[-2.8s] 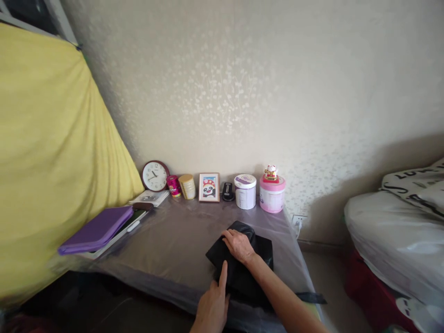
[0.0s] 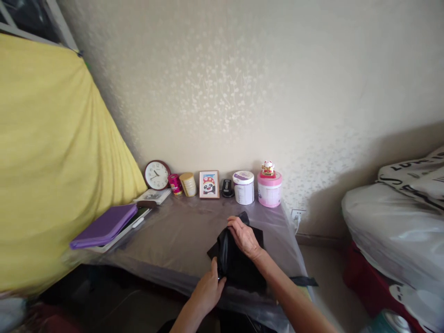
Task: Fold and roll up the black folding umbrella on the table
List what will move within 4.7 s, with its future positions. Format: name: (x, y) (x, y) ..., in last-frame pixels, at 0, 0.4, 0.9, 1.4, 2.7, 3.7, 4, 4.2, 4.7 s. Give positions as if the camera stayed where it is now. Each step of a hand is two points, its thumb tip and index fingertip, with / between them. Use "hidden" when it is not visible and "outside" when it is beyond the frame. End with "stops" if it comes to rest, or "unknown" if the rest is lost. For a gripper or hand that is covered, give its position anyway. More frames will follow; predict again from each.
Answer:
black folding umbrella: (237, 256) (236, 253) stops
right hand: (231, 227)/(226, 226) (219, 229)/(217, 229) (217, 230)/(216, 231) (220, 239)/(217, 238) (217, 239)/(220, 242) (264, 260)/(252, 255) (254, 252)/(247, 252) (242, 238)/(236, 237) (217, 231)/(215, 231)

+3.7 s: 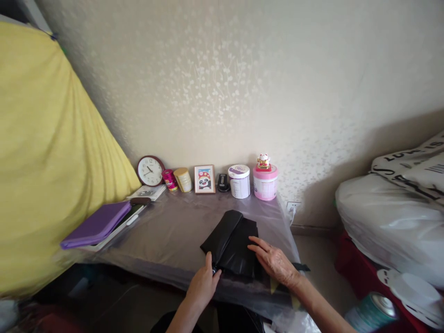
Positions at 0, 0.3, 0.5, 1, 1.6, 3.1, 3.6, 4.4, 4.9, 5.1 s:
left hand: (217, 269)/(210, 254) (217, 269)/(210, 253) (217, 269)/(209, 253) (216, 270)/(210, 252) (216, 272)/(216, 247) (215, 270)/(211, 251) (215, 268)/(209, 251) (215, 265)/(208, 251) (216, 268)/(210, 252) (217, 270)/(211, 253)
right hand: (259, 253)/(248, 248) (250, 246)/(243, 245) (238, 232)/(231, 231) (213, 226)/(211, 226) (211, 229)/(212, 231) (219, 226)/(217, 225) (250, 219)/(245, 216) (253, 245)/(243, 243) (222, 225)/(215, 224) (214, 225)/(210, 226)

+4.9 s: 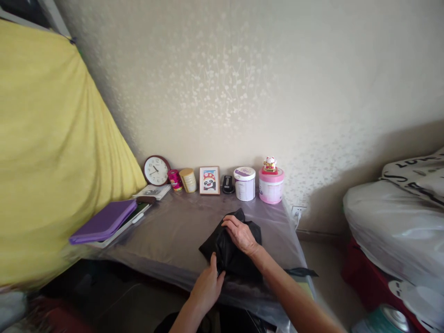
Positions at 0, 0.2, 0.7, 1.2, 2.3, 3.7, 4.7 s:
right hand: (228, 227)/(221, 226) (220, 227)/(216, 227) (216, 231)/(215, 232) (216, 235)/(213, 233) (223, 233)/(221, 232) (255, 240)/(244, 236) (224, 225)/(219, 226)

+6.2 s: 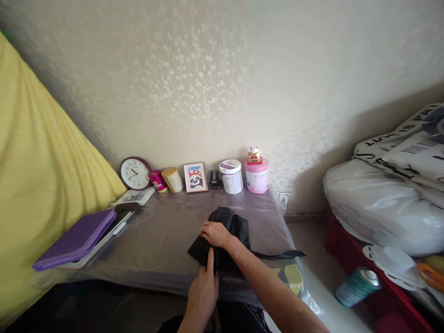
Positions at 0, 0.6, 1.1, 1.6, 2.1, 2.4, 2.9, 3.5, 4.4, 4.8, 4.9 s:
left hand: (214, 272)/(212, 251) (214, 271)/(210, 253) (214, 270)/(208, 253) (212, 268)/(206, 252) (212, 267)/(206, 252) (212, 267)/(206, 253) (212, 266)/(206, 253) (210, 261)/(205, 251) (209, 266)/(199, 249) (209, 268)/(208, 247) (209, 268)/(207, 247)
right hand: (203, 234)/(201, 235) (215, 231)/(211, 228) (224, 209)/(223, 206) (246, 223)/(245, 219) (248, 228)/(240, 223) (244, 235)/(232, 234) (228, 227)/(222, 228) (234, 221)/(228, 222) (202, 227)/(199, 228) stops

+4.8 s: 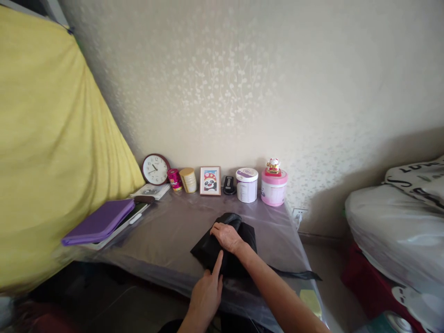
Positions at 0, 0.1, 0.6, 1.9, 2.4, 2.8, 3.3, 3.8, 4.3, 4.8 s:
black folding umbrella: (225, 247) (225, 247) (226, 247) (229, 261) (228, 263) (231, 264) (231, 266) (228, 262) (231, 263) (240, 258)
right hand: (213, 233)/(211, 234) (214, 234)/(210, 233) (228, 228)/(224, 222) (225, 245)/(239, 233) (226, 245)/(239, 234) (224, 248)/(240, 237) (226, 250)/(244, 238) (229, 248)/(239, 237) (233, 251)/(241, 236) (241, 253)/(256, 238)

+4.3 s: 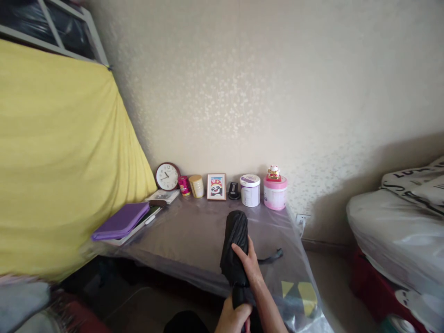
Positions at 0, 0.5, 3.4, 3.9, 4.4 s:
black folding umbrella: (236, 254) (243, 251) (186, 231) stops
left hand: (251, 303)/(252, 307) (241, 306)/(232, 284) (182, 266)/(185, 256) (181, 262)/(185, 250) (179, 261)/(188, 249)
right hand: (237, 243)/(244, 233) (244, 244)/(257, 234) (183, 217)/(191, 215) (185, 218)/(191, 219) unknown

